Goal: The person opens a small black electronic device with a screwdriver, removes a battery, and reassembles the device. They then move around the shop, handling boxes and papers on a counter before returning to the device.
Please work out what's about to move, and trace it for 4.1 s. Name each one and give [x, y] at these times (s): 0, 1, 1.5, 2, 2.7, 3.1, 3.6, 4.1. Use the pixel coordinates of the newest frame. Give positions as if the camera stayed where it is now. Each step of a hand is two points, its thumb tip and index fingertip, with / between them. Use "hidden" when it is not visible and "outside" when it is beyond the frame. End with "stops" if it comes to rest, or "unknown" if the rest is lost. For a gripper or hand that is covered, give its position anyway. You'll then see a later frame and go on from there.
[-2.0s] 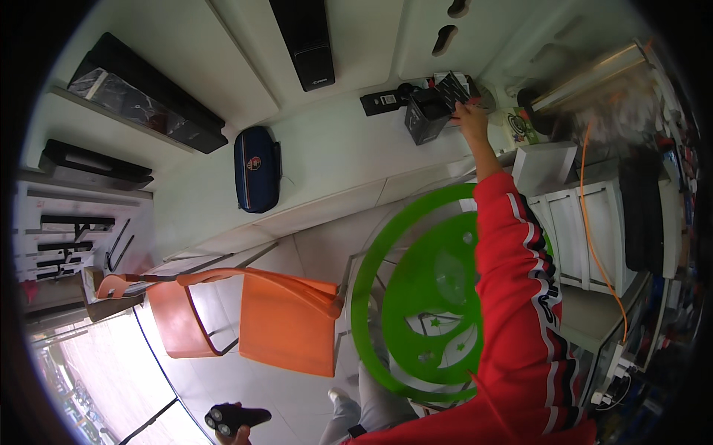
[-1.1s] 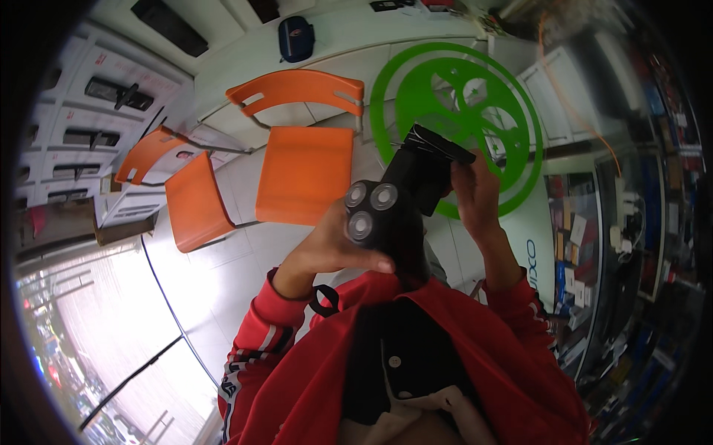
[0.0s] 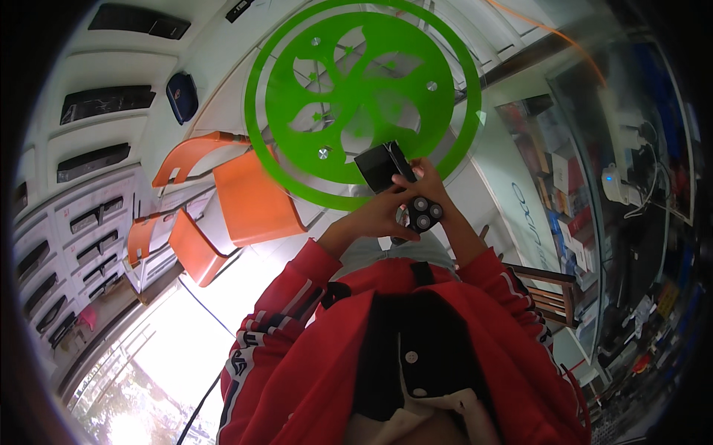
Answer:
black electric shaver: [421, 212] [361, 163] [368, 160] hidden hidden hidden hidden hidden
small black cardboard box: [384, 166] [385, 157] [375, 164] [369, 161] [368, 158] [368, 160] [379, 164] [380, 164]
left hand: [414, 241]/[422, 196] [375, 172]/[365, 141] [345, 162]/[346, 132] [359, 170]/[353, 143] [363, 171]/[355, 148] [361, 173]/[350, 155] [362, 182]/[352, 172] [365, 178]/[347, 155]
right hand: [398, 177]/[404, 165] [391, 172]/[397, 160] [386, 171]/[392, 157] [377, 172]/[382, 145] [369, 178]/[363, 145] [368, 180]/[365, 143] [391, 187]/[400, 178] [390, 184]/[402, 166]

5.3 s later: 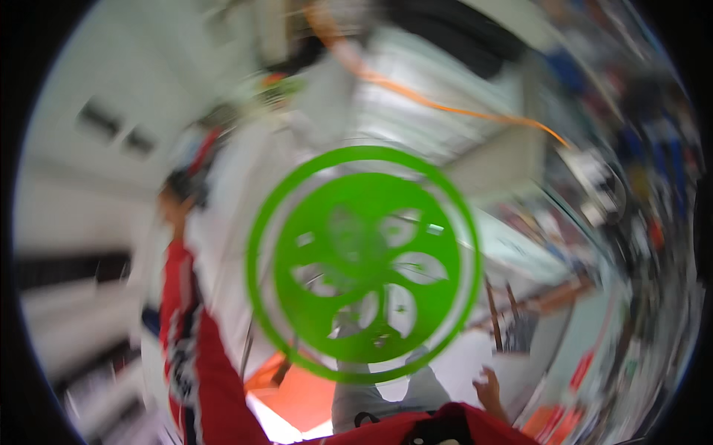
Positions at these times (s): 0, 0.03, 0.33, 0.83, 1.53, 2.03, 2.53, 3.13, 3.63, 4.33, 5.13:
small black cardboard box: [182, 186] [180, 185] [193, 191] [195, 193] [195, 193] [195, 193] [195, 193] [195, 193] [195, 193] [195, 193] hidden
crumpled whitish plastic wrap: hidden hidden hidden [636, 227] [636, 227] [636, 227] [628, 217] [623, 207] [662, 227] [617, 205] [618, 223]
left hand: [194, 187]/[176, 175] [196, 183]/[179, 172] [174, 160]/[172, 157] [541, 287]/[545, 275] [571, 272]/[571, 275] [597, 305]/[597, 302] [622, 223]/[633, 201] [620, 209]/[619, 204] [655, 220]/[654, 218] [616, 215]/[612, 208] [616, 237]/[614, 237]
right hand: [473, 382]/[483, 366] [469, 386]/[480, 371] [466, 373]/[475, 358] [534, 403]/[536, 400] [586, 388]/[592, 376] [601, 382]/[602, 377] [620, 335]/[619, 330] [630, 286]/[626, 283] [633, 266]/[630, 263] [619, 262]/[615, 261] [612, 210]/[609, 208]

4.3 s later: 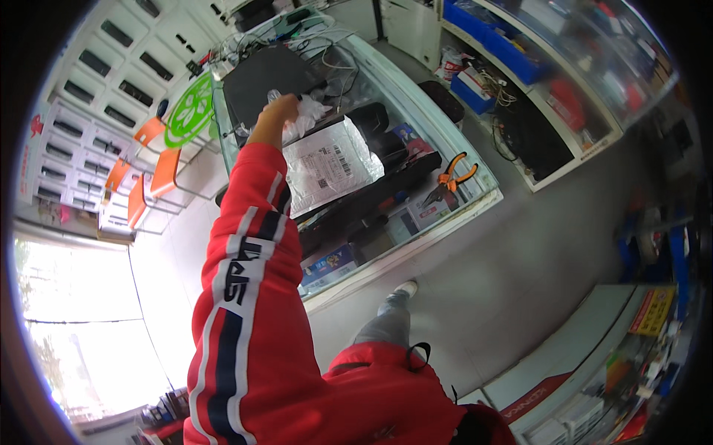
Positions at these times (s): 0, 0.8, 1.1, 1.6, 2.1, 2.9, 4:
crumpled whitish plastic wrap: [309, 109] [268, 115] hidden hidden hidden hidden [625, 89]
clear plastic bag: [294, 126] [284, 132] [268, 40] [624, 202] [660, 210] [673, 159] [625, 70]
left hand: [289, 116]/[296, 111] [256, 133]/[252, 129] [258, 43]/[252, 39] [625, 221]/[621, 218] [656, 203]/[650, 198] [675, 155]/[676, 154] [626, 90]/[621, 85]
right hand: [479, 398]/[480, 395] [536, 298]/[535, 296] [557, 262]/[555, 253] [638, 213]/[638, 197] [663, 214]/[664, 213] [673, 150]/[669, 145] [627, 68]/[625, 66]

